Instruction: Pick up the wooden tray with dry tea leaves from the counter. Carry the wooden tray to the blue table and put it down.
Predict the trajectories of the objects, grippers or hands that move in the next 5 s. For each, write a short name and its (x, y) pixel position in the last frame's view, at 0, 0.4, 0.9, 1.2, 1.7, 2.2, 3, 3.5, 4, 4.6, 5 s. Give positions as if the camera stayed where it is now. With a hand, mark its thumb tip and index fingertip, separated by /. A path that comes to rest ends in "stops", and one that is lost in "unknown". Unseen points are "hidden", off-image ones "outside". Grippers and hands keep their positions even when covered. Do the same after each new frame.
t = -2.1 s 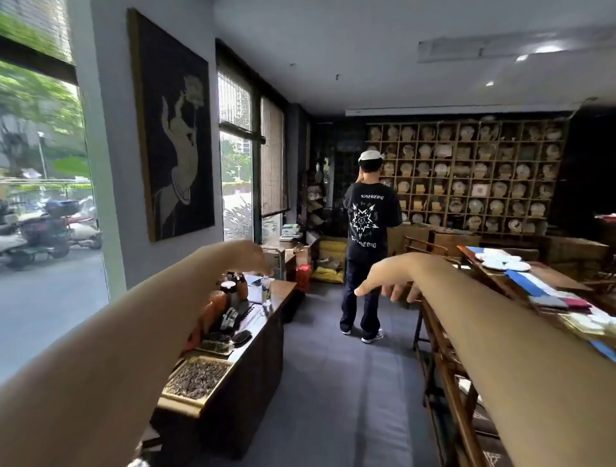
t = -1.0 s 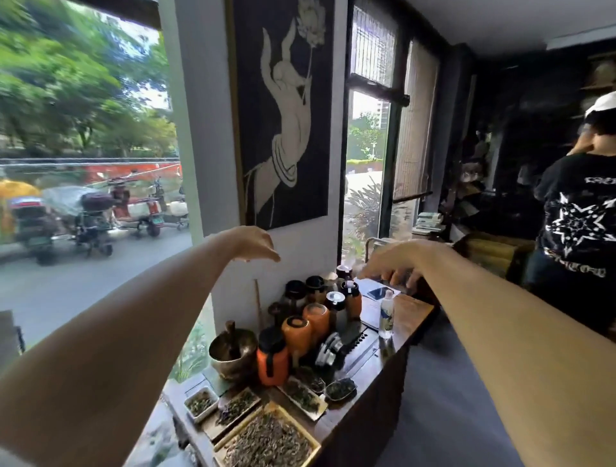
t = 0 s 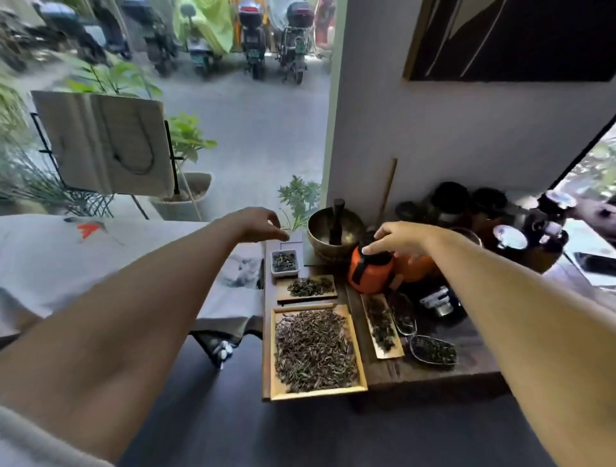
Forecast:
square wooden tray: (316, 350) (316, 350) (316, 350) (316, 350) (315, 351) (316, 350) (297, 328) (180, 312) outside hidden hidden
pile of dry brownish tea leaves: (315, 350) (315, 350) (315, 350) (315, 350) (315, 350) (316, 349) (296, 328) (177, 313) outside hidden hidden
left hand: (290, 238)/(278, 233) (280, 302)/(268, 295) (277, 321)/(264, 320) (275, 326)/(269, 329) (273, 332)/(276, 344) (272, 330)/(276, 341) (244, 319)/(247, 320) (88, 327)/(98, 324) outside unknown
right hand: (361, 251)/(373, 241) (346, 301)/(360, 289) (349, 324)/(362, 321) (350, 325)/(359, 328) (352, 324)/(353, 333) (356, 325)/(353, 331) (339, 301)/(334, 301) (229, 265)/(226, 269) outside unknown

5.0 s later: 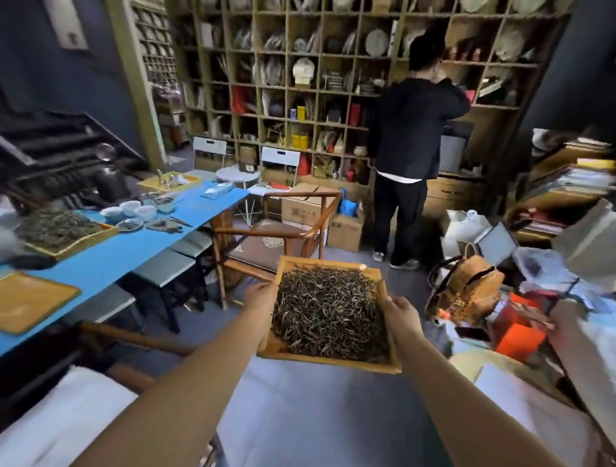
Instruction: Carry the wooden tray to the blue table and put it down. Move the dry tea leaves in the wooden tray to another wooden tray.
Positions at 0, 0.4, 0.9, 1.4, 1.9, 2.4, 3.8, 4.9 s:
square wooden tray: (330, 312) (276, 264) (222, 228) (186, 208) (129, 223) (55, 238) (20, 293) (20, 297)
pile of dry brownish tea leaves: (329, 311) (276, 264) (222, 228) (186, 208) (128, 223) (55, 238) (20, 290) (22, 301)
left hand: (276, 285)/(280, 287) (227, 255)/(230, 257) (176, 222)/(182, 223) (146, 211)/(152, 211) (83, 229)/(84, 239) outside/(10, 253) outside outside
right hand: (384, 291)/(378, 300) (314, 245)/(311, 249) (253, 208)/(249, 213) (207, 189)/(206, 194) (146, 198)/(144, 203) (75, 212)/(73, 217) (36, 271)/(38, 279) (18, 281)/outside

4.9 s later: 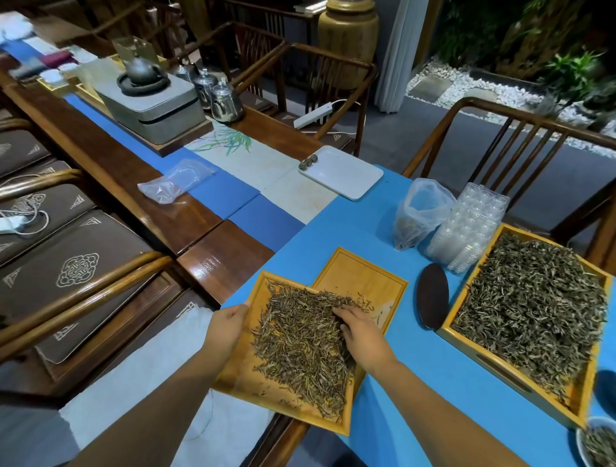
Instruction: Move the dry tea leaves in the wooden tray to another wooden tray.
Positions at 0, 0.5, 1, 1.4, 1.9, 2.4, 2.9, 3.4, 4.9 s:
square wooden tray: (294, 349) (290, 343) (291, 341) (297, 338) (305, 331) (295, 336) (285, 349) (273, 358) (270, 364)
pile of dry brownish tea leaves: (303, 344) (304, 337) (306, 336) (312, 332) (321, 325) (319, 327) (320, 332) (322, 330) (330, 314)
left hand: (248, 300)/(251, 320) (245, 297)/(250, 313) (246, 295)/(252, 310) (253, 293)/(257, 310) (262, 289)/(267, 303) (252, 294)/(253, 310) (245, 302)/(246, 322) (230, 311)/(237, 332) (232, 310)/(229, 326)
right hand: (344, 322)/(333, 303) (323, 331)/(311, 309) (336, 317)/(325, 298) (347, 308)/(337, 290) (345, 316)/(335, 297) (329, 306)/(321, 287) (316, 328)/(303, 307) (329, 332)/(316, 312) (315, 359)/(302, 339)

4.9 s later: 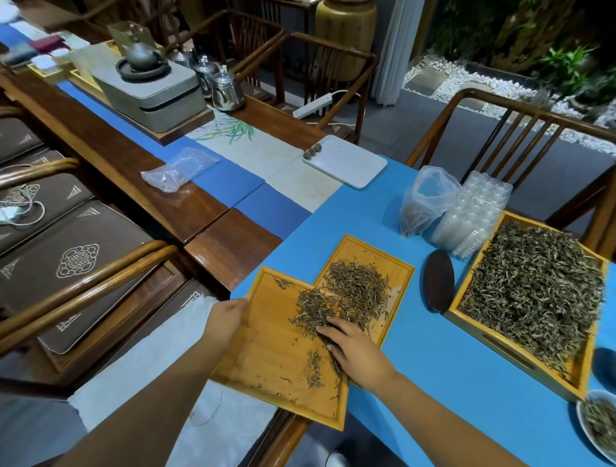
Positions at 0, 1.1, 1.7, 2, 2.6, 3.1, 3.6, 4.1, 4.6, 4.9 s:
square wooden tray: (286, 346) (292, 355) (284, 362) (285, 365) (273, 361) (271, 361) (264, 359) (267, 356) (298, 344) (339, 343)
pile of dry brownish tea leaves: (344, 297) (348, 296) (350, 296) (354, 296) (355, 294) (363, 286) stops
left hand: (247, 294)/(244, 309) (256, 297)/(255, 315) (245, 304)/(249, 321) (246, 305)/(248, 326) (234, 302)/(246, 324) (233, 302)/(242, 325) (226, 304)/(226, 321) (222, 304)/(227, 322) (251, 296)/(248, 311) (295, 291)/(298, 308)
right hand: (329, 341)/(316, 322) (349, 343)/(336, 323) (342, 330)/(332, 310) (322, 333)/(305, 312) (339, 332)/(323, 310) (319, 326)/(307, 306) (330, 333)/(323, 312) (335, 330)/(333, 307) (379, 325)/(377, 304) (447, 350)/(447, 328)

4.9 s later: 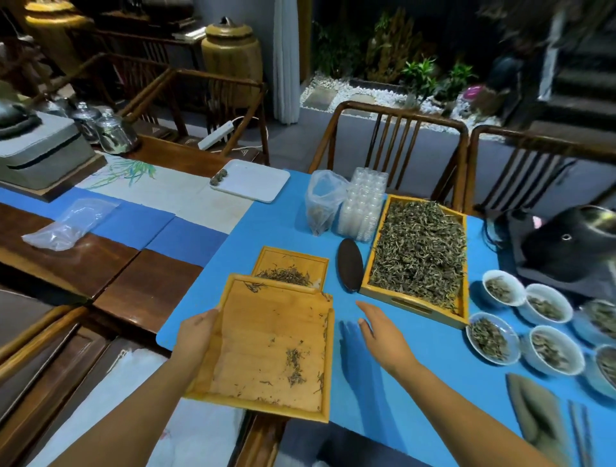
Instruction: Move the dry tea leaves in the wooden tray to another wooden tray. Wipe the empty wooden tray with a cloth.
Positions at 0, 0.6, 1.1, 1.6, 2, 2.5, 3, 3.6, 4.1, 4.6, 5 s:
square wooden tray: (269, 344) (368, 335) (414, 342) (395, 336) (339, 326) (265, 331) (237, 335) (225, 334) (229, 330) (228, 321) (234, 313)
gray-brown cloth: (539, 419) (539, 419) (528, 408) (507, 397) (444, 344) (316, 266) (213, 279) (257, 282) (234, 291) (241, 312) (209, 333)
left hand: (216, 309)/(222, 324) (327, 287)/(336, 298) (374, 289)/(382, 303) (354, 289)/(365, 300) (295, 280)/(306, 296) (208, 303)/(213, 318) (185, 315)/(191, 323) (163, 314)/(173, 326) (168, 309)/(179, 322) (172, 301)/(178, 312) (176, 295)/(186, 306)
right hand: (358, 318)/(357, 301) (505, 385)/(508, 366) (526, 421)/(540, 396) (514, 410)/(518, 386) (446, 355)/(447, 330) (319, 277)/(313, 247) (228, 284)/(207, 273) (273, 287)/(251, 276) (241, 299)/(225, 279) (254, 311)/(229, 305) (221, 336)/(192, 326)

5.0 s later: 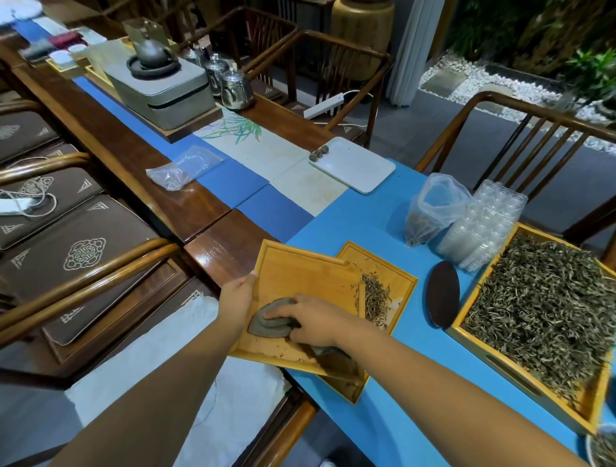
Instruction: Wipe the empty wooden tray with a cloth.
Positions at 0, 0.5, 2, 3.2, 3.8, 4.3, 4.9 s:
square wooden tray: (303, 308) (304, 308) (293, 324) (279, 332) (276, 337) (280, 329) (338, 337)
gray-brown cloth: (275, 321) (289, 340) (352, 329) (324, 351) (355, 307) (361, 305) (420, 337)
left hand: (254, 271)/(260, 285) (255, 269)/(256, 284) (249, 278)/(251, 291) (245, 270)/(247, 291) (243, 274)/(248, 295) (237, 280)/(241, 298) (292, 287)/(292, 300)
right hand: (286, 331)/(261, 309) (305, 338)/(274, 337) (378, 337)/(340, 324) (337, 364)/(311, 343) (368, 320)/(348, 295) (368, 323)/(360, 292) (418, 348)/(426, 315)

